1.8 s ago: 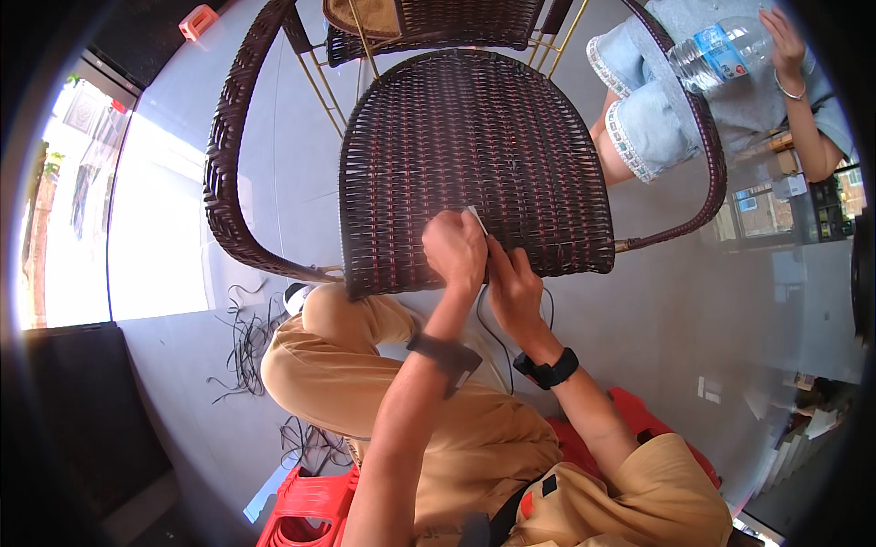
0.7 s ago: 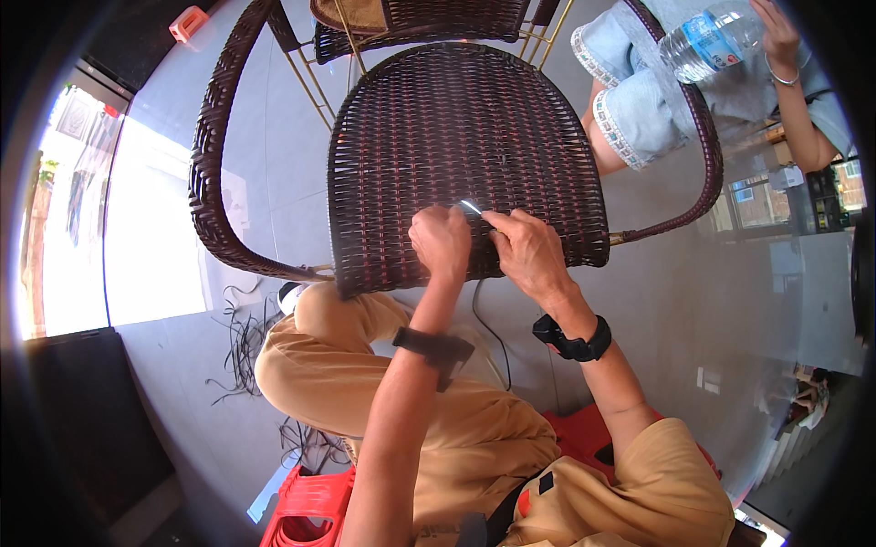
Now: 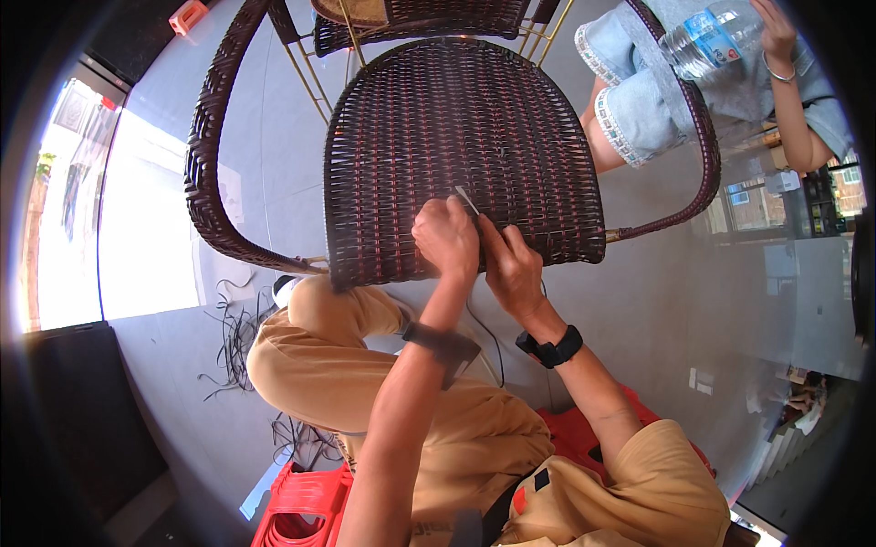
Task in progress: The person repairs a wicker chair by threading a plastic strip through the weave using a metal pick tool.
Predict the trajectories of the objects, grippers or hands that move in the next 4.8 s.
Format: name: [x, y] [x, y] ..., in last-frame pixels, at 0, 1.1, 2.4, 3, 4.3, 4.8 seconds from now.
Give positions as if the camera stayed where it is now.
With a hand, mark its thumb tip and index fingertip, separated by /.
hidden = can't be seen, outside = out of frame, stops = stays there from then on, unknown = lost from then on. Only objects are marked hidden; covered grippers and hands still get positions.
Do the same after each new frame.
metal pick tool with yellow-black handle: [479, 215] [482, 209] [474, 203] [474, 204] [486, 194] [474, 193]
right hand: [493, 240]/[485, 215] [496, 230]/[489, 206] [486, 226]/[478, 204] [485, 228]/[479, 204] [501, 219]/[493, 190] [490, 213]/[479, 189]

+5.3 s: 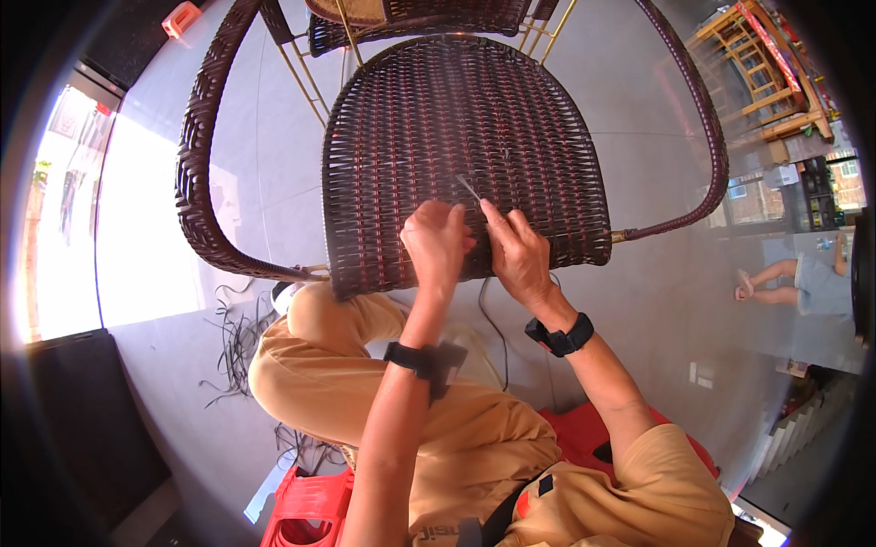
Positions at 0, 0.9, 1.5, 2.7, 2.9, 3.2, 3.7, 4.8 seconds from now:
left hand: [460, 204]/[458, 209] [454, 208]/[445, 179] [455, 199]/[440, 186] [451, 201]/[453, 209] [447, 196]/[447, 204] [455, 205]/[453, 217] stops
right hand: [497, 230]/[487, 201] [495, 227]/[482, 201] [493, 226]/[484, 204] [494, 228]/[484, 204] [493, 228]/[483, 204] [492, 226]/[483, 203] [493, 227]/[484, 205] [498, 209]/[487, 190]

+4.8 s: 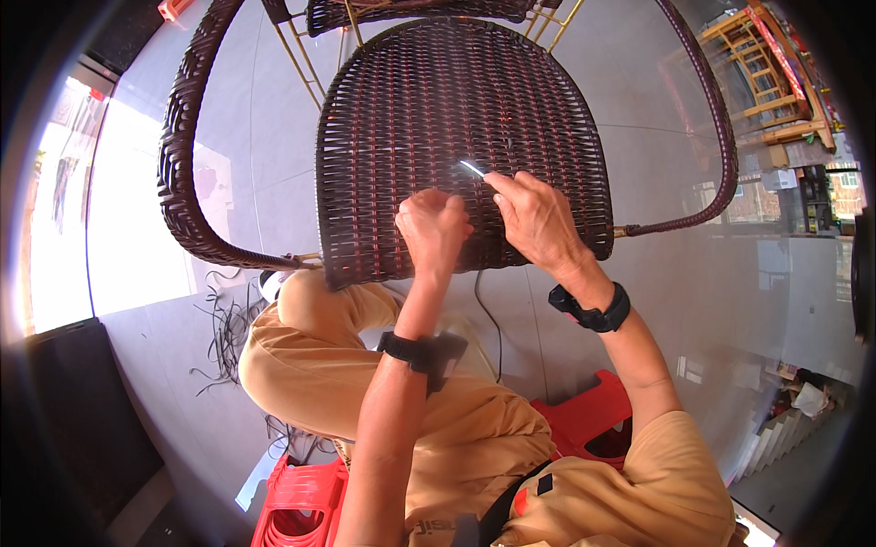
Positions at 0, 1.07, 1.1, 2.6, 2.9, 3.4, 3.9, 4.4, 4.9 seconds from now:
left hand: [454, 195]/[457, 202] [448, 195]/[445, 161] [448, 195]/[445, 162] [452, 203]/[436, 200] [449, 197]/[443, 201] [450, 192]/[443, 196] [453, 180]/[444, 188] [454, 190]/[443, 194] [454, 186]/[451, 196]

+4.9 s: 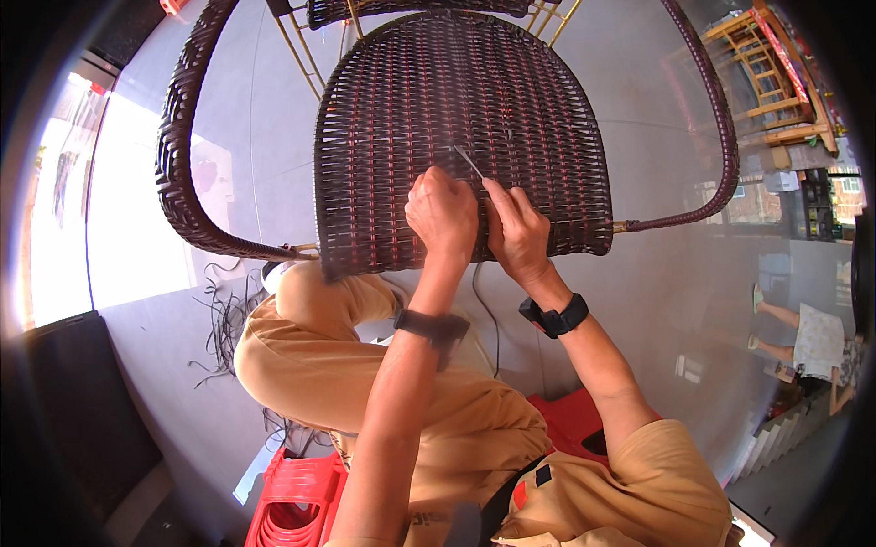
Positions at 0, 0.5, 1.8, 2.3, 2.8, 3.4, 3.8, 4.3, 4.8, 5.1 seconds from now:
metal pick tool with yellow-black handle: [483, 178] [512, 140] [457, 139] [445, 141] [451, 122] [453, 90] [481, 96] [467, 101] [476, 85] [475, 75]
dark brown plastic wicker strip: [453, 161] hidden hidden hidden [441, 151] [447, 130] [458, 138] [454, 144] [457, 135] [457, 128]
left hand: [452, 180]/[448, 189] [448, 176]/[448, 187] [455, 176]/[456, 188] [457, 177]/[455, 186] [459, 190]/[452, 188] [458, 178]/[451, 184] [458, 178]/[450, 184] [449, 169]/[447, 160] [454, 179]/[444, 161] [452, 180]/[444, 167]
right hand: [493, 200]/[489, 178] [507, 157]/[510, 143] [466, 137]/[465, 132] [465, 145]/[460, 134] [459, 135]/[453, 128] [459, 102]/[452, 92] [460, 116]/[465, 112] [449, 122]/[456, 123] [456, 98]/[462, 98] [454, 89]/[461, 89]

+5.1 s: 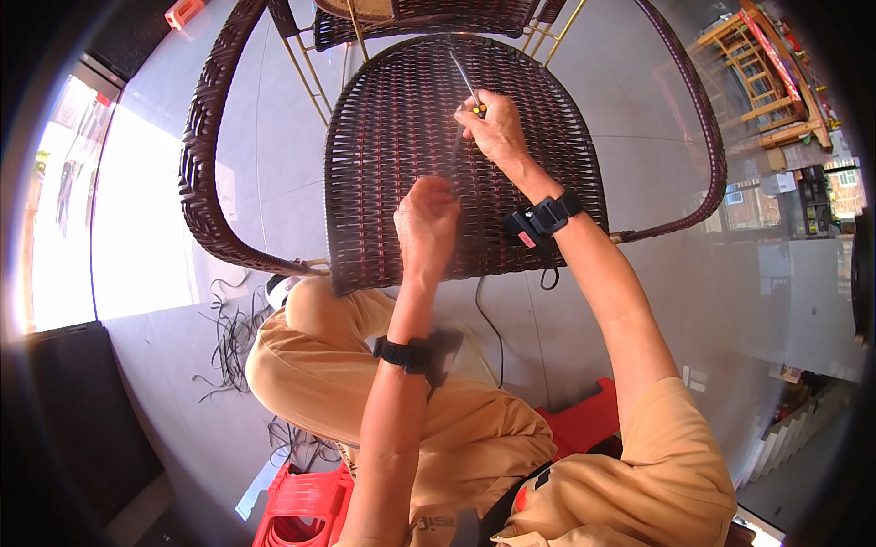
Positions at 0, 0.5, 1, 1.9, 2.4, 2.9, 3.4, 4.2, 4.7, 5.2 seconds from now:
metal pick tool with yellow-black handle: [474, 97] [510, 108] [513, 106] [499, 69] [501, 65] [483, 54] [571, 150] [516, 152] [487, 125] [501, 131]
dark brown plastic wicker strip: [457, 149] [478, 139] [481, 137] [469, 127] [469, 125] [459, 127] hidden hidden [469, 104] [488, 112]
left hand: [453, 199]/[446, 187] [454, 200]/[443, 192] [455, 201]/[446, 195] [454, 206]/[445, 196] [455, 206]/[449, 193] [440, 199]/[441, 180] [340, 180]/[337, 169] [391, 192]/[397, 193] [466, 233]/[460, 193] [463, 244]/[458, 200]
right hand: [454, 111]/[461, 112] [484, 116]/[487, 117] [488, 110]/[490, 113] [476, 79]/[480, 80] [479, 75]/[480, 76] [456, 68]/[460, 70] [536, 152]/[537, 144] [493, 163]/[494, 164] [458, 126]/[465, 125] [469, 131]/[476, 132]

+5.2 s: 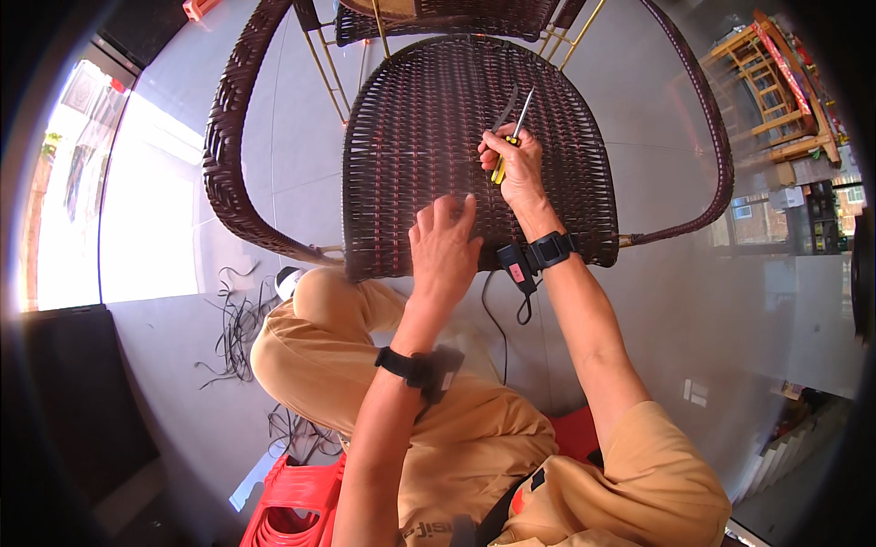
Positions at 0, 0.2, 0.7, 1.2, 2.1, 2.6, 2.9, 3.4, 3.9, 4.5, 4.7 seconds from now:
metal pick tool with yellow-black handle: [516, 133] [517, 134] [509, 130] [503, 173] [511, 193] [500, 185] [495, 185] stops
dark brown plastic wicker strip: [504, 114] [505, 115] [497, 105] [466, 166] stops
left hand: [474, 242]/[472, 198] [473, 241]/[472, 198] [491, 222]/[471, 174] [457, 149]/[451, 135] [460, 174]/[466, 187] [460, 175]/[466, 188] [459, 176]/[466, 189] [460, 173]/[466, 184] [461, 168]/[469, 179] unknown
right hand: [485, 131]/[492, 133] [486, 132]/[493, 131] [480, 125]/[483, 129] [475, 166]/[474, 167] [514, 203]/[512, 182] [507, 199]/[499, 178] [503, 199]/[496, 179] stops

